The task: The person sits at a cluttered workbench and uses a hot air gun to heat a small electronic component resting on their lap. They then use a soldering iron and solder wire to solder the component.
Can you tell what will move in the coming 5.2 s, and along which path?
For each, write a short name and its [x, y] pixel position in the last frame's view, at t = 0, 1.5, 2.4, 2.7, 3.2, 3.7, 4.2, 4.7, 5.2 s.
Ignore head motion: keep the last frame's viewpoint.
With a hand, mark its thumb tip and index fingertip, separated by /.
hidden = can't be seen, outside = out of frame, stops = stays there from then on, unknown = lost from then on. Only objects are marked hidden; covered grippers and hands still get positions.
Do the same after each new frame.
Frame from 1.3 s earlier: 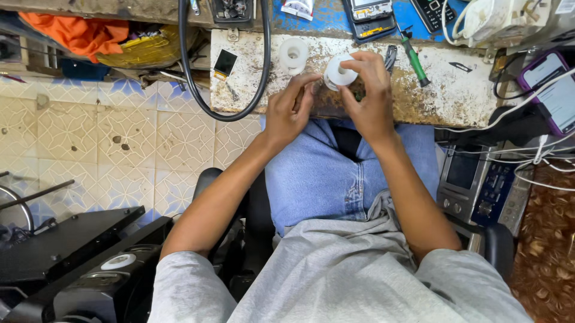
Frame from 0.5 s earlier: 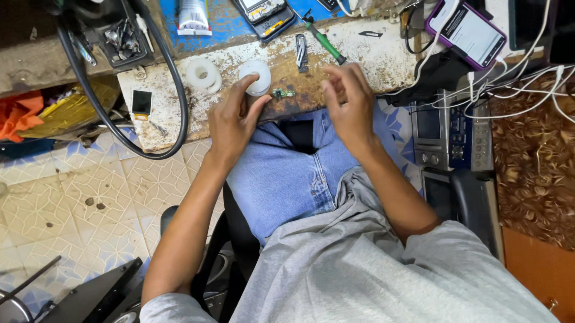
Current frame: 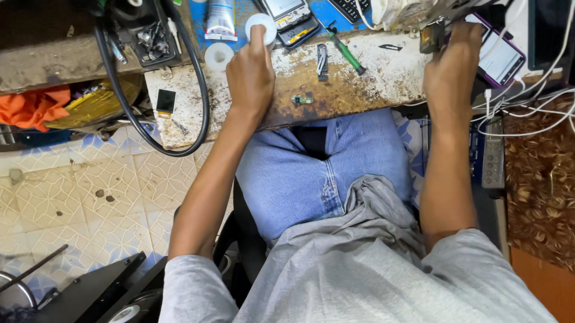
gray metal block: [431, 38] [440, 47] [440, 67] [440, 75] [464, 75] [437, 101] [312, 77] [286, 85] [293, 86]
left hand: [262, 45]/[263, 38] [292, 103]/[292, 95] [294, 103]/[292, 99] [294, 102]/[293, 100] [294, 103]/[291, 102] [292, 105]/[295, 97] [278, 101]/[280, 95] [269, 104]/[272, 87] [304, 105]/[286, 66]
right hand: [443, 47]/[445, 26] [432, 63]/[472, 40] [428, 86]/[468, 48] [431, 94]/[443, 68] [450, 69]/[475, 57] [419, 105]/[459, 89] [301, 69]/[302, 72] [273, 84]/[281, 78] [313, 99]/[307, 90]

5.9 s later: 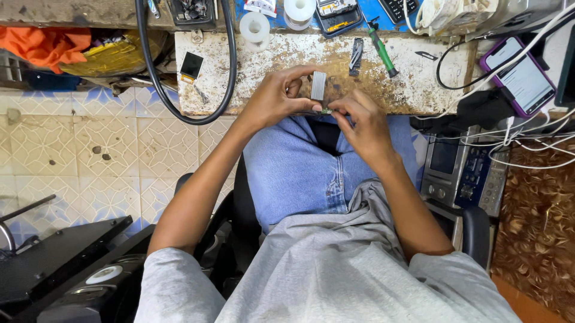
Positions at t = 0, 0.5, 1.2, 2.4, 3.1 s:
left hand: [321, 110]/[321, 69] [320, 117]/[323, 77] [320, 112]/[322, 64] [314, 61]/[325, 30] [381, 80]/[393, 73]
right hand: [334, 114]/[330, 108] [334, 114]/[332, 107] [335, 115]/[333, 105] [351, 107]/[346, 102] [411, 125]/[406, 120]

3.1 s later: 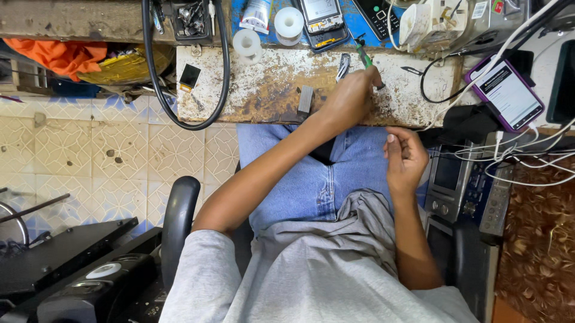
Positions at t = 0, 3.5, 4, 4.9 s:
right hand: [392, 135]/[387, 130] [391, 123]/[381, 120] [392, 124]/[384, 119] [359, 133]/[352, 127]

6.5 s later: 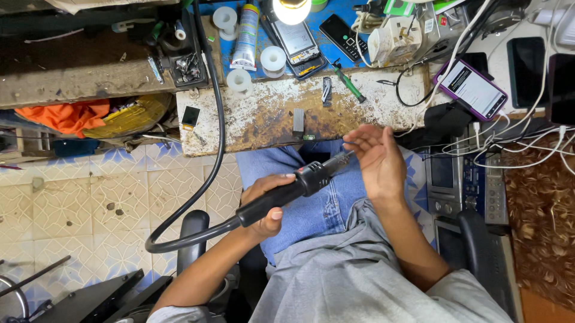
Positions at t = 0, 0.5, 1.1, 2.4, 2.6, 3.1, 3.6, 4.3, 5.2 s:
black hot air gun with hose: [295, 188] [298, 190] [287, 186] [289, 187] [288, 186] [290, 179] [290, 174] [290, 173] [268, 168]
metal tweezers: hidden hidden hidden hidden [248, 60] [378, 131] [368, 130] [359, 134] [369, 152]
left hand: [281, 210]/[289, 177] [286, 210]/[295, 181] [279, 207]/[288, 177] [289, 204]/[292, 175] [289, 201]/[293, 174] [287, 196]/[291, 168] [285, 189]/[288, 166] [286, 188]/[289, 166] [264, 185]/[267, 159]
right hand: [391, 128]/[363, 125] [389, 129]/[361, 127] [409, 98]/[379, 95] [197, 58]/[196, 54] [274, 73]/[268, 67] [412, 138]/[401, 139] [392, 152]/[387, 143] [380, 147]/[374, 139] [367, 169]/[350, 163]

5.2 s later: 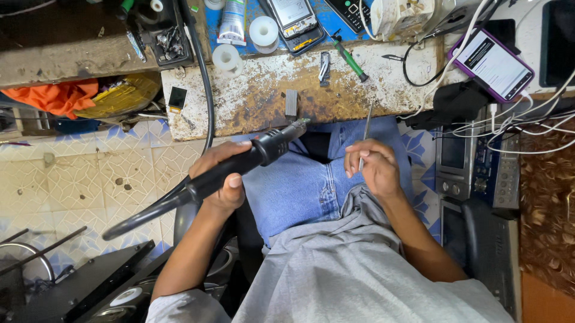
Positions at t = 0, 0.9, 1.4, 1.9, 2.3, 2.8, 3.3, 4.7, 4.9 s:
black hot air gun with hose: [247, 160] [286, 99] [296, 89] [293, 85] [296, 85] [299, 87] stops
metal tweezers: [366, 136] [312, 170] [313, 163] [324, 165] [311, 158] [310, 154] [304, 162] stops
left hand: [240, 180]/[248, 148] [306, 105]/[281, 116] [313, 102]/[282, 101] [311, 97]/[286, 100] [313, 98]/[287, 95] stops
right hand: [363, 155]/[345, 149] [311, 185]/[297, 157] [310, 183]/[297, 179] [325, 180]/[332, 147] [311, 171]/[303, 172] [310, 160]/[302, 175] [304, 160]/[298, 177] stops

